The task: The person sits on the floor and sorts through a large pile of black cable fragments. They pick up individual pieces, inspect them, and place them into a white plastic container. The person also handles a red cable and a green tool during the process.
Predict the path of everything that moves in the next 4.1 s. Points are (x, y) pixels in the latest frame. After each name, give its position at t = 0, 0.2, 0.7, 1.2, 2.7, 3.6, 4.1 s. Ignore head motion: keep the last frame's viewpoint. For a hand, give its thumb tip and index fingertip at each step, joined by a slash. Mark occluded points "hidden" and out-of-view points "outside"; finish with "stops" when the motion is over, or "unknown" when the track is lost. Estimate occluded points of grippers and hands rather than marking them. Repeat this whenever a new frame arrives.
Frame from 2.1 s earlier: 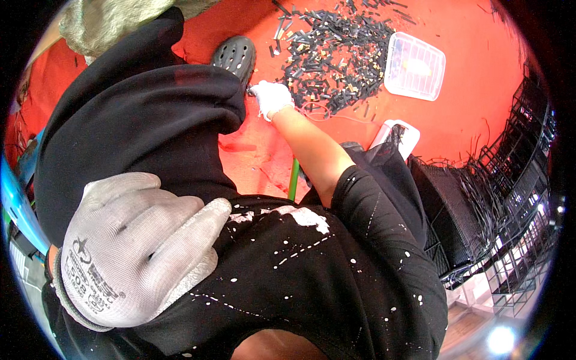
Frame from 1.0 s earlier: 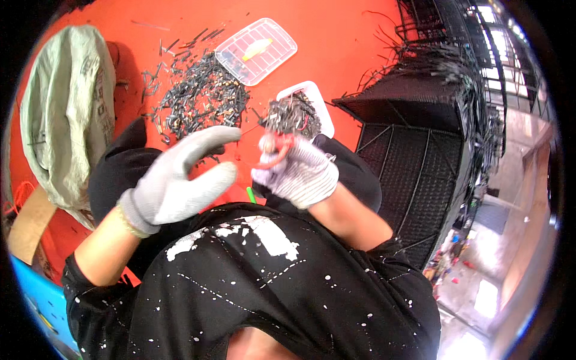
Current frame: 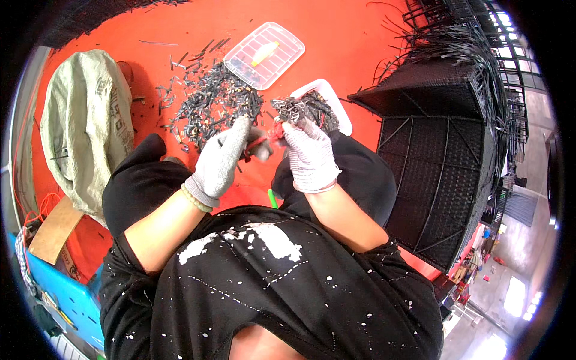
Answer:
red cord with round magnet: (268, 138) (262, 144) (259, 153) (256, 150) (259, 166) (260, 170) (263, 164)
clump of small metal nails: (289, 111) (273, 120) (265, 138) (259, 137) hidden hidden hidden
white striped work glove: (311, 157) (303, 160) (300, 152) (300, 151) (287, 158) (289, 154) (287, 151)
left hand: (245, 124)/(266, 138) (247, 131)/(274, 142) (246, 137)/(262, 134) (244, 134)/(260, 136) (260, 146)/(261, 163) stops
right hand: (284, 127)/(277, 115) (272, 135)/(267, 119) (267, 133)/(266, 114) (269, 136)/(262, 116) (256, 136)/(261, 127) (271, 120)/(263, 137) (265, 120)/(263, 134)

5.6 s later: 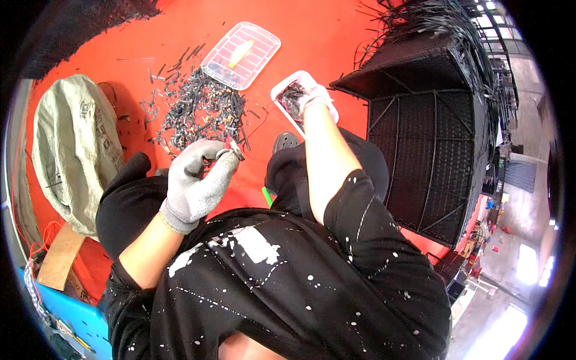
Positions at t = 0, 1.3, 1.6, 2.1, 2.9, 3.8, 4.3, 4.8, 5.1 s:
red cord with round magnet: (230, 148) (197, 147) (186, 111) (124, 110) (114, 114) (154, 136) (184, 156) (191, 149) (176, 139)
white striped work glove: (315, 97) (296, 103) (266, 74) (192, 152) (197, 185) (197, 148) (232, 127) (230, 143) (207, 148)
left hand: (229, 161)/(230, 159) (199, 146)/(206, 155) (169, 113)/(178, 114) (123, 109)/(133, 111) (111, 114)/(126, 116) (141, 127)/(146, 139) (172, 146)/(189, 145) (209, 167)/(213, 153) (163, 134)/(180, 140)
right hand: (305, 84)/(300, 83) (314, 84)/(307, 88) (228, 70)/(228, 54) (165, 136)/(142, 121) (158, 187)/(154, 151) (168, 151)/(158, 132) (200, 157)/(197, 88) (197, 163)/(193, 141) (186, 156)/(192, 148)

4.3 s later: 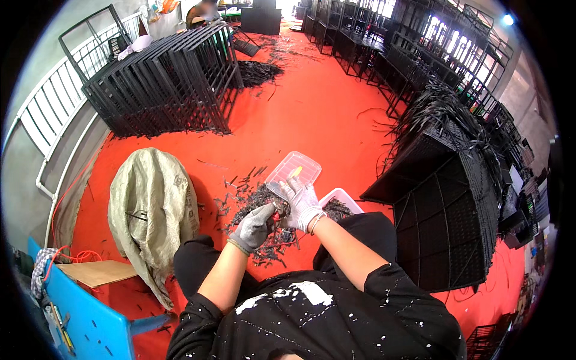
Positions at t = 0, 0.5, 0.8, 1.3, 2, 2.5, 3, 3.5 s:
red cord with round magnet: (276, 213) (281, 210) (269, 208) (257, 204) hidden hidden hidden hidden
white striped work glove: (302, 205) (299, 218) (282, 225) (285, 211) (272, 232) (282, 238) (292, 231) (304, 226)
left hand: (271, 206)/(280, 208) (290, 221)/(292, 216) (262, 203)/(271, 209) (250, 203)/(262, 204) (248, 208)/(256, 216) (258, 217)/(265, 221) (248, 211)/(253, 216) (257, 211)/(264, 213)
right hand: (281, 222)/(285, 181) (278, 228)/(276, 216) (268, 227)/(271, 225) (272, 210)/(269, 190) (260, 232)/(256, 217) (270, 236)/(269, 221) (271, 231)/(273, 217) (289, 213)/(285, 212)

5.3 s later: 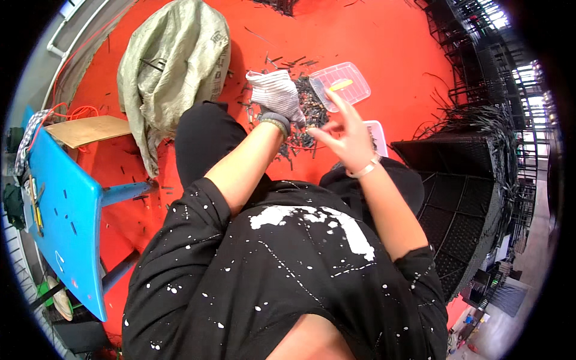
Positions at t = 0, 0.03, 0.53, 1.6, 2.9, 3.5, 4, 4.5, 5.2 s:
red cord with round magnet: hidden hidden hidden hidden (303, 61) (242, 153) (224, 168) (218, 168) (228, 165)
white striped work glove: (275, 93) (278, 94) (194, 92) hidden hidden hidden hidden hidden hidden
left hand: (262, 75)/(271, 79) (263, 76)/(272, 80) (301, 87)/(308, 88) (314, 100)/(315, 106) (170, 40)/(169, 28) (233, 117)/(235, 109) (226, 116)/(210, 115) stops
right hand: (313, 133)/(322, 100) (304, 129)/(313, 94) (217, 100)/(211, 85) (314, 100)/(309, 102) (476, 105)/(469, 97) (317, 137)/(322, 138) (290, 161)/(291, 159) (286, 142)/(289, 141) (281, 128)/(284, 128)

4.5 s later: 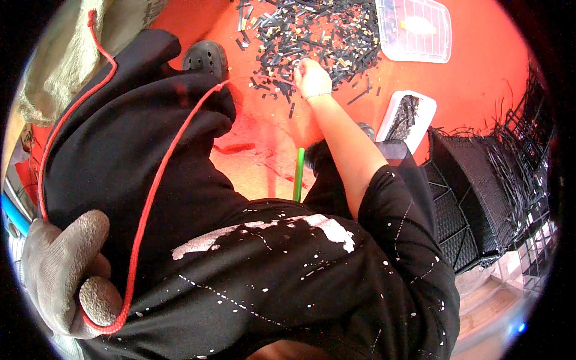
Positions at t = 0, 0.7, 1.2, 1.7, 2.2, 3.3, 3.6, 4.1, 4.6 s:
red cord with round magnet: (153, 193) (168, 192) (174, 198) (175, 190) (161, 183) (182, 208) (170, 189) (168, 195) (176, 208)
left hand: (120, 292)/(79, 223) (117, 296)/(81, 229) (116, 298)/(78, 228) (116, 293)/(81, 224) (121, 288)/(83, 226) (114, 292)/(82, 228) (115, 290)/(83, 228) (116, 292)/(87, 236) (113, 289)/(87, 235)
right hand: (296, 70)/(301, 69) (295, 48)/(301, 48) (307, 45)/(312, 46) (305, 73)/(311, 72) (285, 39)/(289, 37) (273, 51)/(279, 49) (262, 41)/(264, 39) (271, 29)/(275, 26) (278, 45)/(284, 44)

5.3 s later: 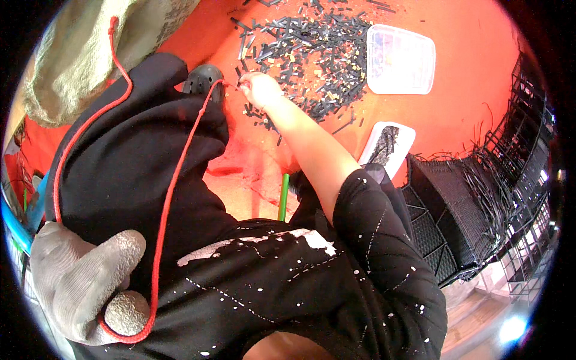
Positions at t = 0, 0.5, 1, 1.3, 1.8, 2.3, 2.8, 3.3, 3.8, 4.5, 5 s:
red cord with round magnet: (167, 209) (177, 215) (176, 210) (181, 215) (171, 203) (171, 195) (198, 206) (207, 218) (192, 210) (188, 203) (192, 206)
right hand: (243, 87)/(244, 81) (262, 91)/(262, 87) (293, 105)/(293, 103) (327, 84)/(327, 80) (297, 108)/(296, 105) (338, 100)/(339, 100) (334, 90)/(335, 90) (343, 99)/(342, 97) (338, 114)/(338, 115) (324, 109)/(324, 108) (321, 95)/(321, 93)

